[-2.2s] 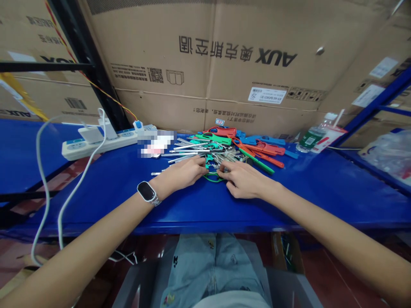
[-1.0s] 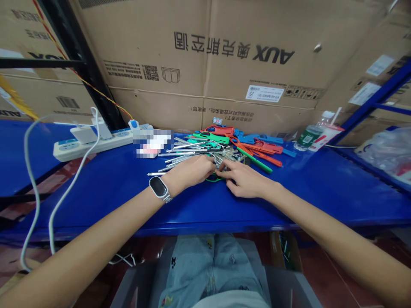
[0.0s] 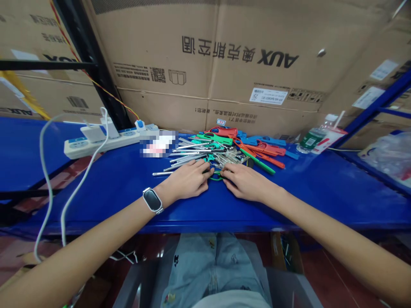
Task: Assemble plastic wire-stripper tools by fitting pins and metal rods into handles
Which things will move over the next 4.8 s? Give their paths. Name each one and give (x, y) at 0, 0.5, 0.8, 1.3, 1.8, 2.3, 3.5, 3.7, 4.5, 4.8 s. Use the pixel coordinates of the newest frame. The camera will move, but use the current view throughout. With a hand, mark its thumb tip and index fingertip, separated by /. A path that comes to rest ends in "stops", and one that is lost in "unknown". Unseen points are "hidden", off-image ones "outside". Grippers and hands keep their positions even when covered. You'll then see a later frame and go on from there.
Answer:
green plastic handle shell (lower half): (216, 176) (214, 176) (214, 176) (214, 177) (214, 177) (213, 176) (203, 174) stops
silver metal rod: (163, 174) (161, 173) (159, 173) (160, 173) (158, 174) (159, 173) (194, 174) stops
left hand: (206, 181)/(211, 173) (206, 176)/(205, 177) (204, 174)/(205, 175) (205, 172)/(205, 172) (203, 174)/(207, 174) (202, 175)/(204, 177) (196, 173)/(196, 175) stops
right hand: (223, 181)/(222, 180) (224, 180)/(222, 181) (224, 180)/(221, 180) (224, 181)/(222, 180) (223, 181)/(221, 180) (217, 174)/(217, 174) (205, 176)/(201, 176) stops

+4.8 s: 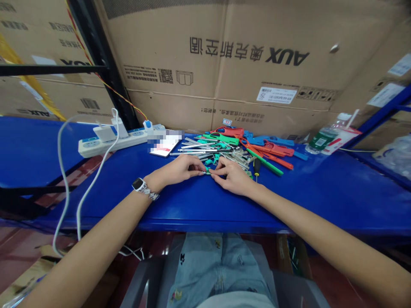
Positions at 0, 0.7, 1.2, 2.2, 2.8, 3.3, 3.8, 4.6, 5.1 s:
green plastic handle shell (lower half): (210, 173) (210, 173) (211, 173) (217, 174) (223, 176) stops
silver metal rod: (202, 173) (203, 173) (204, 173) (175, 167) (172, 171) stops
small teal plastic trigger: hidden hidden hidden hidden hidden (208, 161) (224, 150) (224, 159) (226, 161)
thin metal spring pin: hidden hidden hidden hidden hidden (216, 157) (229, 151) (230, 157) (232, 158)
left hand: (205, 174)/(206, 174) (204, 173)/(206, 173) (206, 174)/(206, 173) (207, 172)/(207, 178) (198, 162)/(202, 162) (202, 164)/(205, 164) (230, 158)/(231, 153) (226, 164)/(228, 156) (223, 161)/(223, 164)
right hand: (212, 174)/(207, 177) (211, 174)/(207, 177) (211, 175)/(207, 178) (213, 189)/(210, 172) (225, 165)/(218, 165) (217, 159)/(215, 163) (228, 155)/(227, 153) (228, 159)/(231, 168) (228, 158)/(229, 164)

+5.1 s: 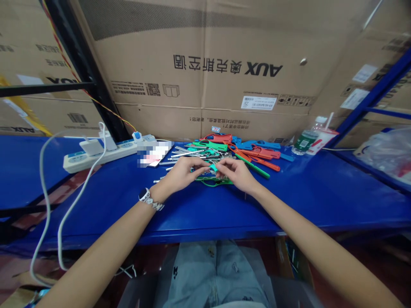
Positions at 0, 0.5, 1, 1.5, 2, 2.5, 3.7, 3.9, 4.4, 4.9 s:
small teal plastic trigger: (213, 169) (212, 176) stops
left hand: (210, 169)/(211, 171) (207, 175)/(210, 175) (206, 176)/(206, 178) (209, 177)/(211, 179) (210, 178)/(210, 180) (210, 177)/(209, 180) (208, 184)/(206, 188) (208, 184)/(206, 189) (207, 183)/(206, 187) (208, 183)/(207, 185)
right hand: (214, 165)/(216, 171) (217, 169)/(220, 177) (222, 177)/(222, 169) (221, 177)/(221, 169) (221, 177)/(219, 169) (219, 175)/(219, 168) (214, 180)/(212, 180) stops

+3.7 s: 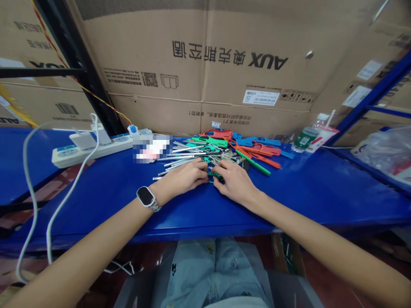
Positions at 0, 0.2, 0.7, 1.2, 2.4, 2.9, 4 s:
left hand: (207, 181)/(206, 185) (208, 181)/(205, 185) (207, 180)/(206, 183) (207, 180)/(207, 182) (207, 182)/(213, 174) (202, 162)/(206, 163) (234, 164)/(240, 154)
right hand: (214, 177)/(212, 177) (214, 177)/(214, 177) (214, 176)/(212, 175) (215, 176)/(214, 176) (214, 179)/(209, 174) (232, 163)/(225, 162) (250, 160)/(246, 156)

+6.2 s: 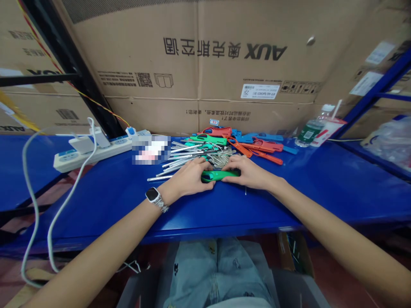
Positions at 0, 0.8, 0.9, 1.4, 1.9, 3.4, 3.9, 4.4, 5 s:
green plastic handle shell (lower half): (218, 179) (214, 179) (214, 179) (214, 177) (215, 179) (206, 175) (176, 172) (185, 160) (187, 164)
green plastic handle shell (upper half): (218, 175) (212, 177) (212, 176) (209, 174) (210, 177) (203, 173) (167, 169) (175, 156) (187, 162)
silver metal rod: (161, 179) (159, 179) (159, 178) (187, 174) (190, 176) (205, 118) (213, 124) (209, 141) (214, 148)
left hand: (213, 183)/(212, 174) (214, 184)/(211, 173) (211, 186)/(210, 168) (198, 179)/(200, 173) (193, 177)/(196, 178) (209, 142)/(215, 148) (200, 148)/(199, 156) (190, 156)/(188, 163) (196, 162)/(190, 170)
right hand: (222, 180)/(221, 175) (217, 183)/(214, 176) (221, 181)/(218, 179) (218, 180)/(218, 181) (216, 183)/(217, 183) (203, 138)/(196, 147) (210, 140)/(199, 147) (195, 168)/(196, 166) (236, 134)/(237, 134)

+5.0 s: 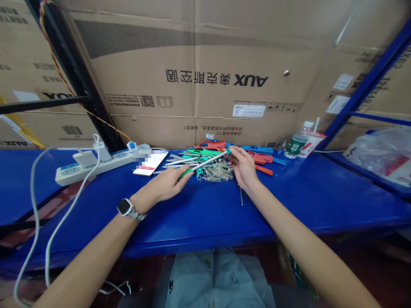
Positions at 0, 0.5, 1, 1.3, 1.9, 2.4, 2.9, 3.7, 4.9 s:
green plastic handle shell (lower half): (184, 176) (184, 176) (183, 177) (184, 178) (194, 178) (193, 176) (196, 174) (199, 180) (213, 195)
green plastic handle shell (upper half): (184, 175) (184, 175) (183, 175) (184, 177) (194, 176) (193, 174) (195, 172) (199, 178) (213, 192)
silver metal rod: (209, 161) (207, 162) (209, 162) (208, 166) (222, 159) (221, 155) (236, 147) (240, 152) (160, 186)
small green plastic collar: (229, 151) (225, 151) (224, 157) (223, 159) hidden hidden (216, 158) (218, 165) hidden
left hand: (193, 174)/(187, 182) (194, 173)/(190, 181) (193, 175)/(189, 181) (194, 176)/(190, 180) (198, 180)/(195, 171) (197, 180)/(198, 171) (197, 182)/(192, 170) (199, 184)/(200, 184) (207, 187)/(198, 191)
right hand: (229, 149)/(229, 149) (223, 152)/(223, 149) (224, 150)/(225, 155) (223, 153)/(228, 162) (194, 167)/(201, 173) (189, 165)/(198, 172) (207, 154)/(211, 164) (204, 161)/(208, 170) (216, 180)/(215, 173)

